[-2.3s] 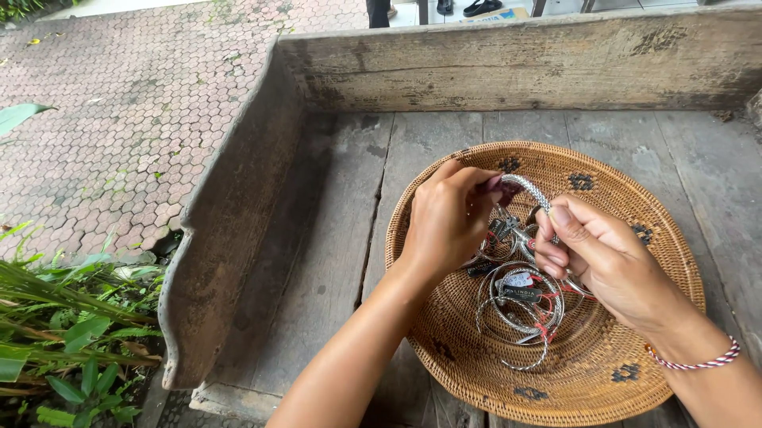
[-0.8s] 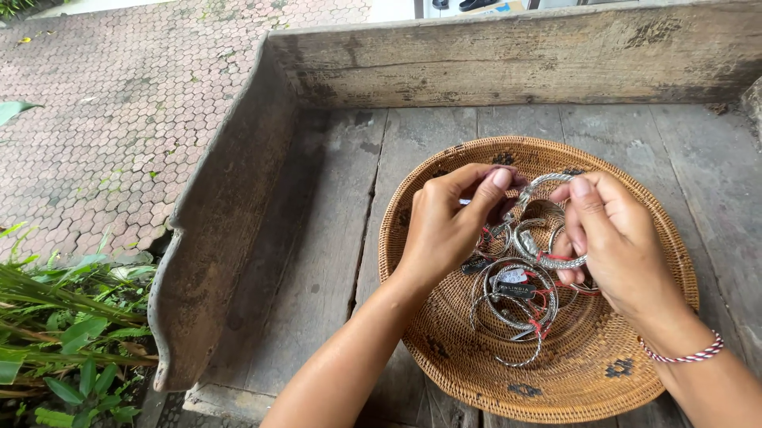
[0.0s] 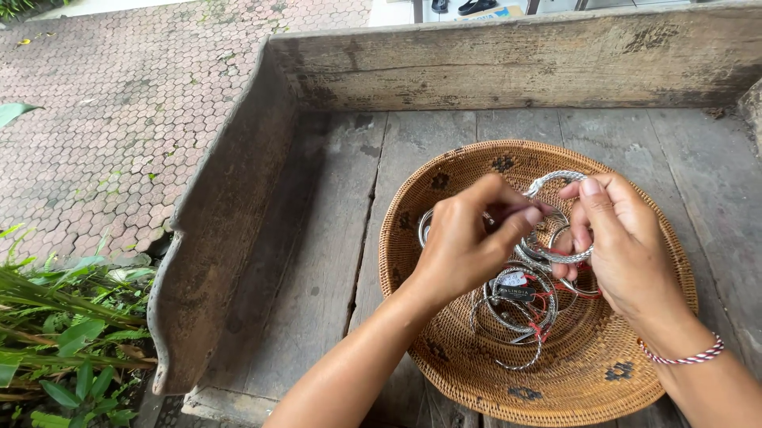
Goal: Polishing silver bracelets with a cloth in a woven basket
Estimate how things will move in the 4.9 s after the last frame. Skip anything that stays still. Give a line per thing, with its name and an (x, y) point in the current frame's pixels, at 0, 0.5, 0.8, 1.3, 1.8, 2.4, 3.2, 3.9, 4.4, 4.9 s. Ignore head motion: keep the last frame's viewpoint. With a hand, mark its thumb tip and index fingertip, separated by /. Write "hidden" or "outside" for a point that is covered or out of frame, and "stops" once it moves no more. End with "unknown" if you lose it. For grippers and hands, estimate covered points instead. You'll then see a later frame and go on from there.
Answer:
thick braided silver bracelet: (557, 218) (561, 220) (559, 224) (559, 222) (538, 246) (543, 250) (535, 202) (529, 205) (521, 223) (545, 190)
small purple polishing cloth: (519, 215) (530, 256) (525, 245) (528, 228) (520, 208) (526, 208) (487, 177) (492, 217) (510, 217) (507, 203)
left hand: (538, 216)/(528, 213) (542, 236)/(535, 228) (531, 227)/(517, 226) (527, 214)/(512, 219) (524, 211)/(511, 203) (533, 210)/(499, 220) (486, 167)/(477, 193) (501, 177)/(491, 213) (525, 192)/(494, 210) (501, 180)/(498, 192)
right hand: (590, 181)/(567, 195) (585, 192)/(569, 203) (574, 201)/(569, 207) (579, 192)/(569, 207) (541, 213)/(535, 234) (549, 208)/(547, 245) (551, 198)/(536, 218) (550, 210)/(539, 223) (527, 233)/(525, 245) (573, 190)/(564, 206)

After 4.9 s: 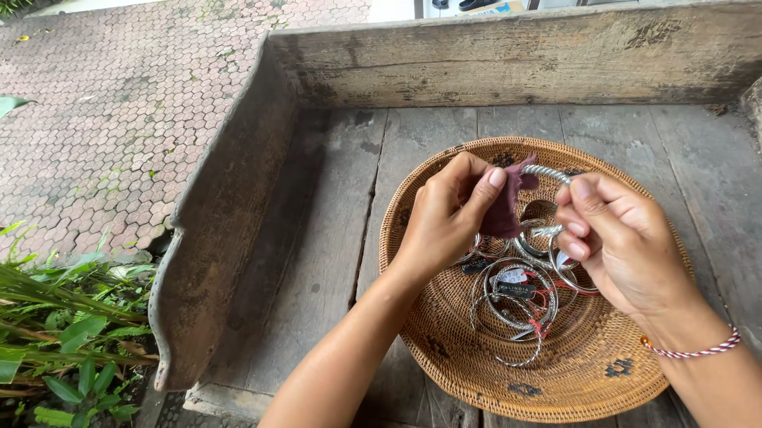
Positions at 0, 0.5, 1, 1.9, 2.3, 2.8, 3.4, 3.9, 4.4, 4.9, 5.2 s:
thick braided silver bracelet: (545, 185) (535, 228) (528, 225) (529, 225) (541, 193) (552, 178) (541, 228) (553, 175) (526, 210) (521, 232) (527, 207)
small purple polishing cloth: (507, 199) (528, 216) (524, 213) (524, 217) (507, 202) (510, 192) (525, 216) (502, 190) (505, 199) (513, 220) (489, 191)
left hand: (502, 176)/(498, 188) (525, 194)/(506, 208) (522, 195)/(502, 222) (524, 196)/(497, 215) (500, 178)/(476, 212) (496, 172)/(473, 209) (518, 189)/(490, 219) (487, 162)/(481, 201) (500, 169)/(506, 207) (529, 203)/(500, 218) (479, 158)/(492, 193)
right hand: (574, 186)/(564, 202) (551, 204)/(546, 219) (539, 214)/(523, 232) (541, 211)/(526, 226) (564, 193)/(557, 210) (592, 179)/(584, 193) (554, 203)/(551, 219) (570, 198)/(543, 203) (537, 222)/(517, 216) (535, 219)/(515, 214) (548, 201)/(547, 176)

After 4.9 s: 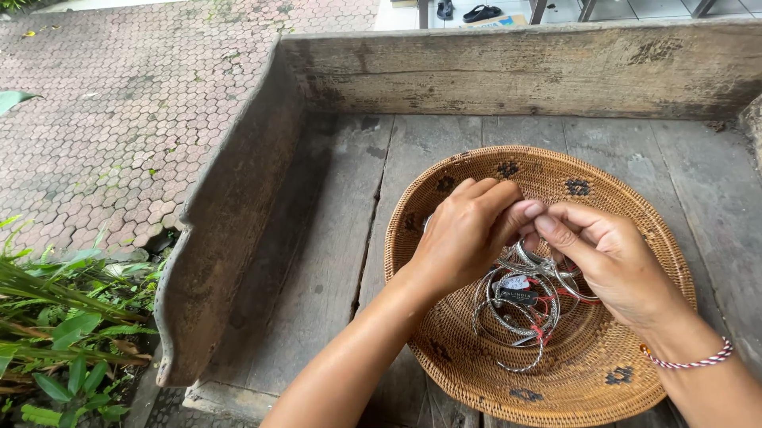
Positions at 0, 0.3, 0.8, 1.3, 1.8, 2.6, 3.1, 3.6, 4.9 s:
thick braided silver bracelet: (526, 238) (532, 213) (566, 193) (565, 191) (542, 204) (532, 211) (534, 234) (536, 241) (534, 216)
small purple polishing cloth: (519, 226) (496, 196) (496, 168) (504, 197) (524, 172) (496, 179) (528, 205) (536, 214) (523, 211)
left hand: (535, 209)/(506, 224) (488, 164)/(499, 199) (475, 151)/(514, 172) (512, 178)/(508, 199) (509, 176)/(521, 210) (485, 162)/(481, 200) (525, 209)/(511, 213) (534, 218)/(525, 224) (527, 205)/(510, 220)
right hand: (539, 226)/(519, 220) (553, 209)/(552, 184) (596, 189)/(578, 223) (575, 201)/(548, 207) (562, 205)/(534, 218) (546, 221)/(534, 234) (532, 235)/(538, 261) (529, 245)/(511, 241) (544, 224)/(526, 228)

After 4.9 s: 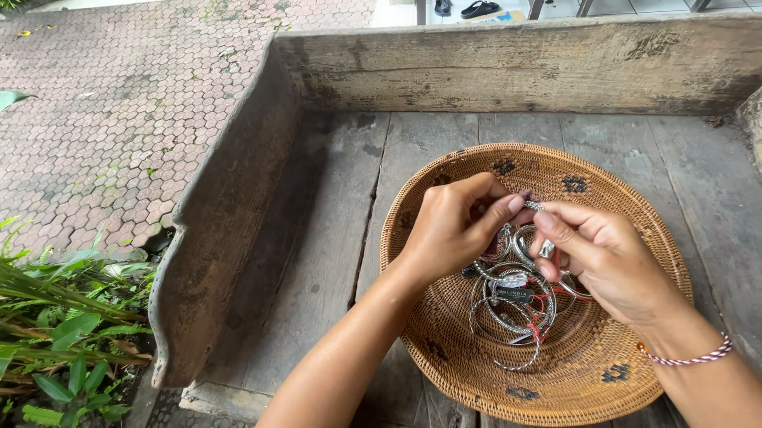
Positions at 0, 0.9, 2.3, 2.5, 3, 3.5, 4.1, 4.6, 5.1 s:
thick braided silver bracelet: (531, 214) (527, 227) (519, 267) (514, 271) (513, 281) (513, 277) (517, 270) stops
small purple polishing cloth: (519, 209) (521, 199) (503, 238) (507, 231) (509, 248) (506, 246) (513, 234) stops
left hand: (523, 203)/(507, 218) (523, 194)/(510, 214) (527, 204)/(497, 222) (526, 202)/(499, 216) (523, 218)/(489, 230) (519, 225)/(496, 240) (508, 227)/(509, 226) stops
right hand: (540, 222)/(522, 225) (541, 220)/(525, 235) (537, 233)/(519, 249) (539, 223)/(525, 242) (530, 242)/(533, 267) (526, 244)/(530, 264) (529, 240)/(532, 258) stops

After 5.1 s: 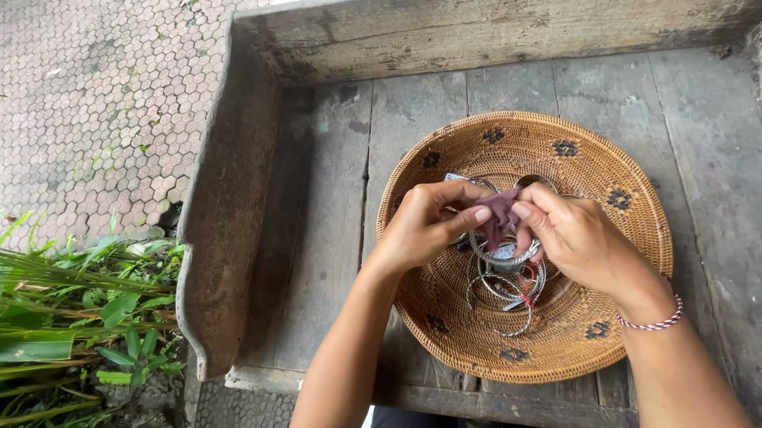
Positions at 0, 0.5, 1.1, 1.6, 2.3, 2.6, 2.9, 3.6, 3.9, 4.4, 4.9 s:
thick braided silver bracelet: (505, 241) (501, 242) (494, 252) (516, 204) (511, 208) (496, 247) (518, 202) (513, 208) (522, 195) (504, 228) (528, 185)
left hand: (489, 212)/(497, 205) (490, 209)/(495, 206) (494, 204)/(491, 223) (489, 206)/(489, 211) (492, 204)/(493, 210) (492, 196)/(490, 223) (491, 201)/(493, 214) (491, 199)/(489, 221) (497, 213)/(489, 227) (493, 203)/(478, 233) (490, 201)/(476, 225)
right hand: (518, 212)/(521, 225) (516, 215)/(515, 224) (504, 224)/(507, 239) (541, 186)/(531, 201) (540, 189)/(528, 205) (509, 222)/(505, 234) (547, 183)/(533, 194) (541, 188)/(528, 201) (553, 177)/(540, 194) (523, 205)/(516, 222) (564, 169)/(551, 186)

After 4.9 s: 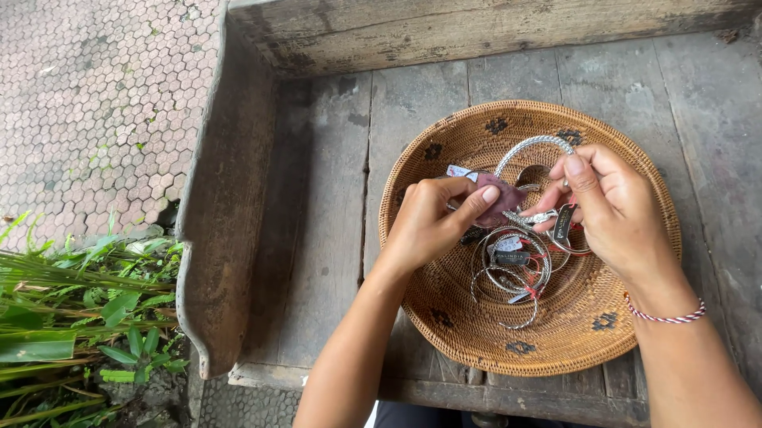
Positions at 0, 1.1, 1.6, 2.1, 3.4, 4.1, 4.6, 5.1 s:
thick braided silver bracelet: (532, 176) (517, 195) (536, 171) (503, 223) (493, 235) (501, 211) (525, 179) (497, 214)
small purple polishing cloth: (497, 200) (498, 208) (504, 200) (495, 211) (489, 181) (485, 173) (490, 188) (487, 177)
left hand: (494, 192)/(480, 218) (496, 194)/(475, 224) (499, 202)/(473, 231) (495, 192)/(461, 222) (483, 174)/(500, 184) (488, 187)/(495, 164) (490, 192)/(483, 212) (487, 185)/(489, 203)
right hand: (569, 159)/(556, 177) (548, 175)/(532, 192) (571, 158)/(558, 171) (523, 202)/(516, 220) (510, 221)/(500, 231) (530, 195)/(512, 202) (558, 167)/(543, 175) (523, 200)/(510, 206)

